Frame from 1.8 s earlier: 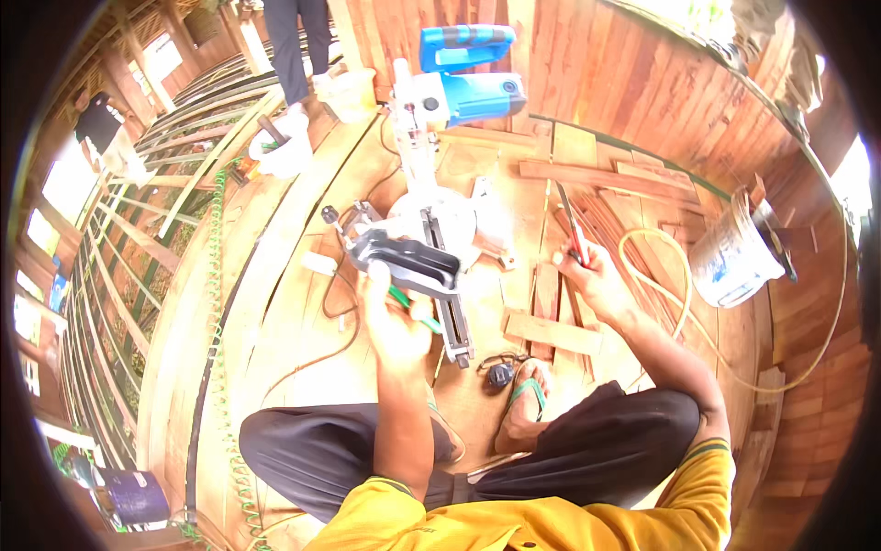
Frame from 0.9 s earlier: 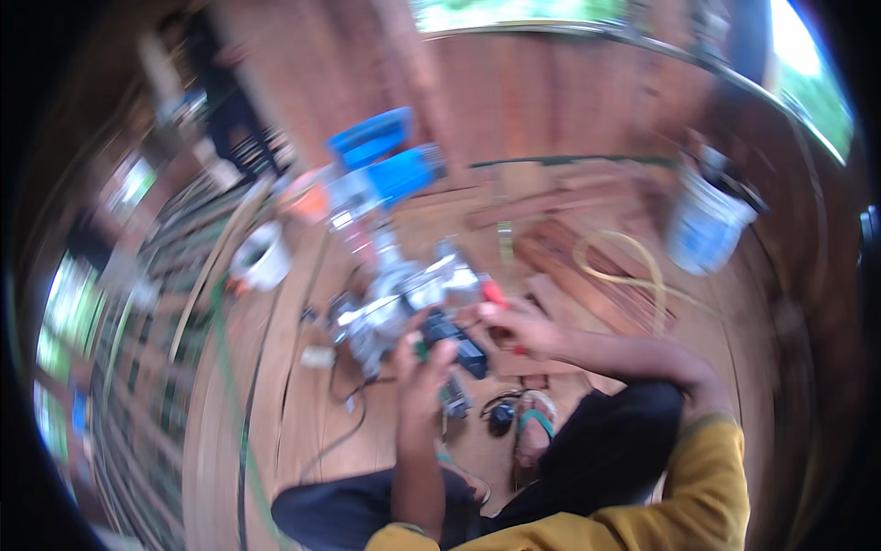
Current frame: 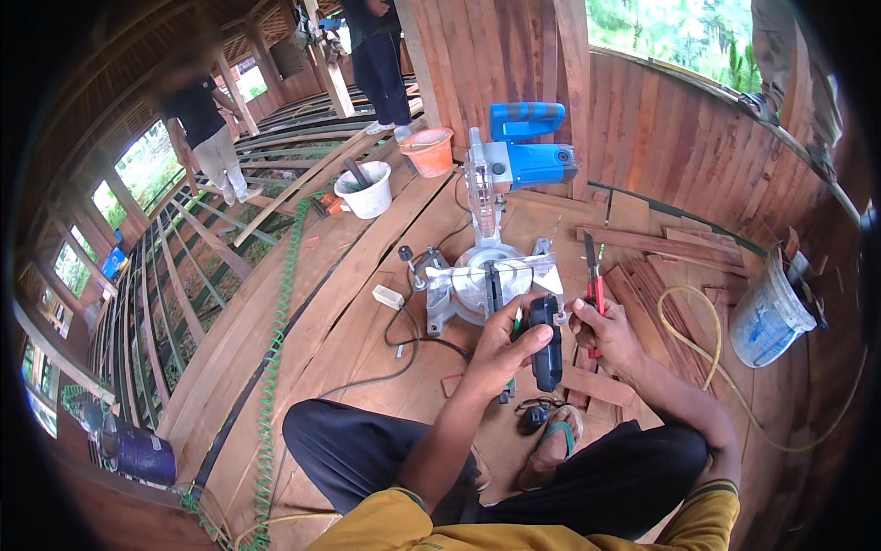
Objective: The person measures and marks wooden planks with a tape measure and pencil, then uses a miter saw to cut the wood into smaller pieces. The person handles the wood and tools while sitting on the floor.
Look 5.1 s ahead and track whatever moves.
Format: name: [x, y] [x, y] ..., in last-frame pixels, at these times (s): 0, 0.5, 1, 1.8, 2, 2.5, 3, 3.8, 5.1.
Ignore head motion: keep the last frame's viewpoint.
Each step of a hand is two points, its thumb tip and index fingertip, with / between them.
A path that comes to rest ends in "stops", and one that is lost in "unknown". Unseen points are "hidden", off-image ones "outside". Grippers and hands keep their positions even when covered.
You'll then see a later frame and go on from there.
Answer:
red utility knife: [596, 287] [594, 291] [595, 293] [579, 309] [592, 290] [702, 268] [730, 307] [594, 250] [581, 300]
green pencil: [516, 335] [509, 335] [362, 173] [365, 326] [366, 326] [366, 303] [365, 208] [471, 178] [553, 291]
black handheld device: [546, 342] [538, 337] [398, 157] [370, 297] [365, 295] [365, 271] [355, 175] hidden hidden
left hand: [550, 327]/[549, 303] [541, 320]/[540, 301] [400, 145]/[383, 144] [354, 287]/[355, 296] [349, 290]/[354, 297] [348, 274]/[355, 280] [343, 180]/[354, 194] [461, 173]/[480, 183] [552, 297]/[562, 302]
right hand: [576, 300]/[574, 313] [573, 305]/[569, 316] [576, 309]/[571, 317] [568, 320]/[565, 329] [578, 300]/[578, 306] [682, 275]/[681, 271] [701, 317]/[714, 299] [601, 247]/[571, 273] [573, 314]/[600, 299]

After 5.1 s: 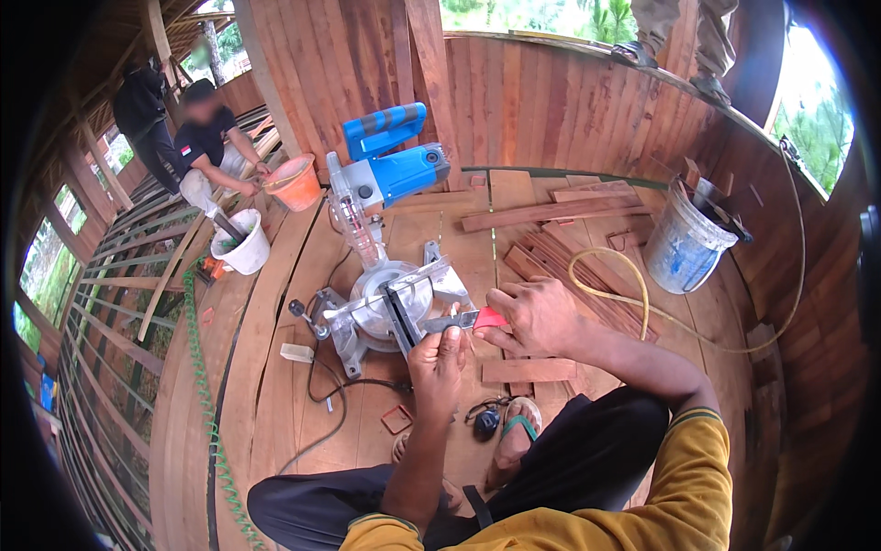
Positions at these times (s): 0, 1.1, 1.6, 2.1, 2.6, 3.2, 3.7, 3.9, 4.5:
green pencil: [453, 320] [462, 363] [459, 347] [465, 367] [466, 367] [456, 330] [467, 368] [467, 367] [463, 381]
left hand: [454, 327]/[466, 326] [462, 331]/[459, 297] [462, 328]/[464, 305] [457, 335]/[461, 306] [467, 338]/[461, 306] [460, 333]/[459, 312] [468, 337]/[464, 301] [469, 335]/[463, 302] [465, 335]/[462, 313]

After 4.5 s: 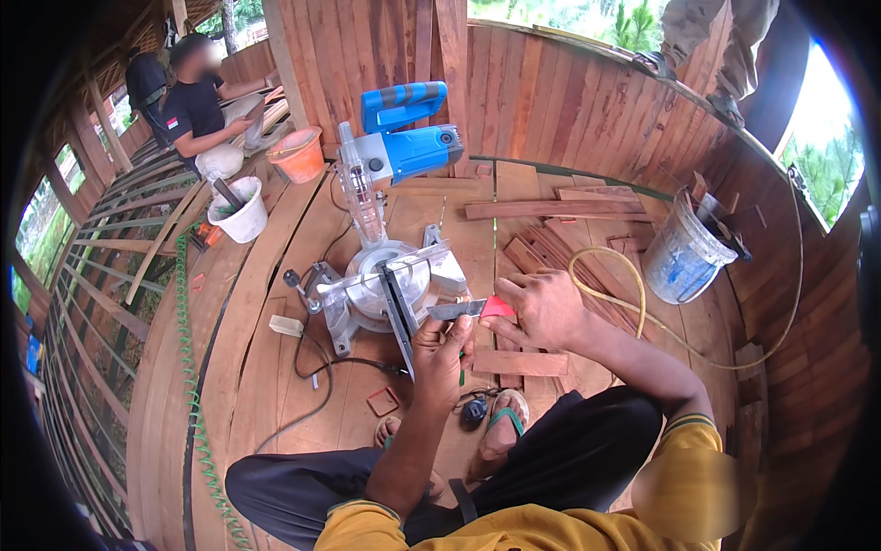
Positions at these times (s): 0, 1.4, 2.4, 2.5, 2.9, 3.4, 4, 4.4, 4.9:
red utility knife: [491, 307] [494, 310] [498, 310] [498, 310] [507, 295] [503, 311] [502, 306] [503, 312] [499, 314]
right hand: [488, 325]/[506, 295] [491, 324]/[518, 303] [493, 329]/[516, 303] [494, 328]/[518, 303] [501, 313]/[532, 296] [497, 329]/[518, 303] [499, 319]/[527, 298] [498, 330]/[524, 305] [496, 331]/[522, 307]

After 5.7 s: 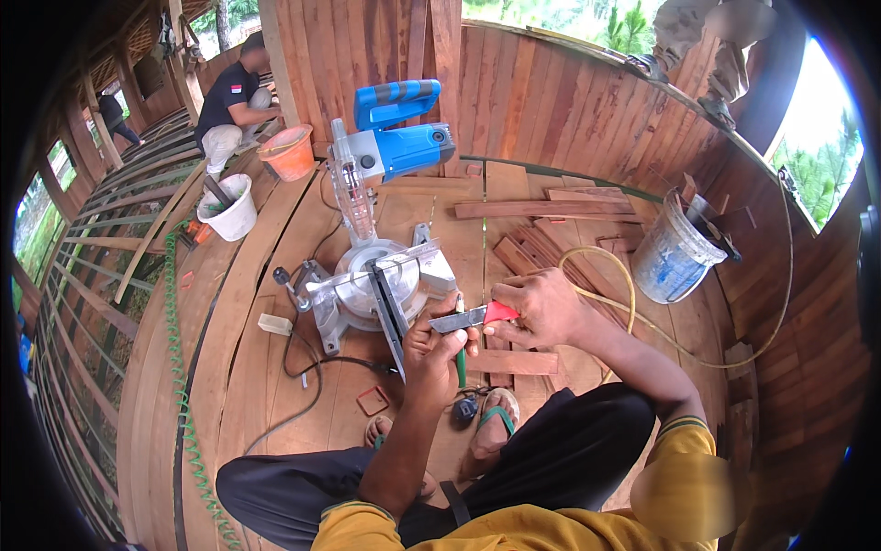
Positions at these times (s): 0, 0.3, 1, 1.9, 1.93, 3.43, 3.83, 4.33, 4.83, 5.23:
red utility knife: [494, 313] [493, 310] [493, 307] [505, 277] [508, 283] [492, 310] [497, 306] [493, 310] [491, 312] [503, 281]
right hand: [493, 329]/[517, 307] [493, 329]/[515, 305] [492, 322]/[515, 298] [495, 306]/[526, 292] [495, 310]/[524, 294] [486, 326]/[511, 301] [495, 321]/[518, 302] [492, 328]/[513, 306] [489, 328]/[511, 306] [490, 308]/[519, 293]

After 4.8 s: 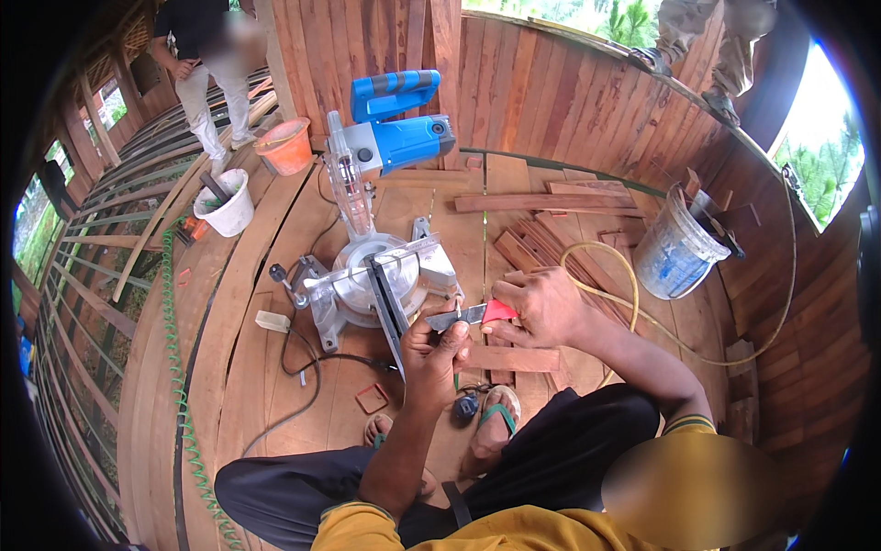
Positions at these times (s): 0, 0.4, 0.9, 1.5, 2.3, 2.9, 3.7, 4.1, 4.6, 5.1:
red utility knife: [493, 311] [505, 279] [494, 307] [491, 309] [491, 306] [514, 283] [495, 299] [484, 308] stops
green pencil: [457, 364] [457, 352] [456, 361] [457, 352] [458, 338] [457, 348] [456, 348] [453, 355] [457, 357] [451, 306]
left hand: [462, 323]/[458, 301] [462, 321]/[459, 302] [462, 323]/[457, 297] [455, 322]/[454, 289] [460, 317]/[456, 291] [450, 309]/[463, 298] [453, 317]/[455, 298] [449, 320]/[451, 293] [459, 318]/[460, 295] [457, 314]/[456, 303]
right hand: [491, 328]/[513, 304] [492, 307]/[521, 291] [492, 323]/[518, 302] [486, 329]/[505, 306] [488, 324]/[509, 301] [500, 298]/[525, 285] [487, 318]/[515, 300] [477, 327]/[502, 300] [479, 327]/[495, 295] [478, 324]/[503, 301]

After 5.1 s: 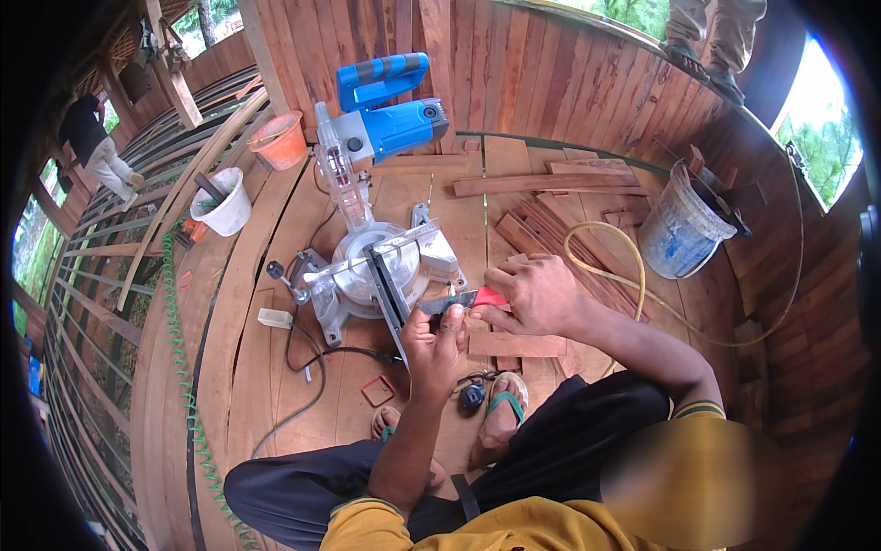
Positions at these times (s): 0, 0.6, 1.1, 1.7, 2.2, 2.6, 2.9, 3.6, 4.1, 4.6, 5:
red utility knife: [483, 296] [496, 278] [489, 296] [482, 295] [491, 288] [489, 295] [490, 296] [486, 290] [489, 292] [493, 278] [489, 296]
green pencil: [452, 298] [449, 332] [461, 342] [450, 295] [454, 339] [457, 339] [460, 342] [453, 290] [459, 340] [457, 300] [461, 338]
left hand: [458, 306]/[456, 294] [454, 301]/[454, 284] [463, 307]/[457, 274] [456, 301]/[459, 290] [452, 298]/[458, 277] [454, 307]/[458, 274] [462, 309]/[461, 276] [459, 301]/[468, 307] [459, 305]/[455, 271] [457, 303]/[466, 293] [464, 308]/[461, 273]
right hand: [480, 315]/[505, 290] [486, 294]/[520, 279] [483, 316]/[511, 293] [475, 314]/[497, 284] [482, 305]/[507, 285] [482, 315]/[502, 288] [482, 316]/[503, 288] [480, 307]/[508, 285] [482, 310]/[511, 288] [482, 302]/[511, 280] [483, 317]/[508, 292]

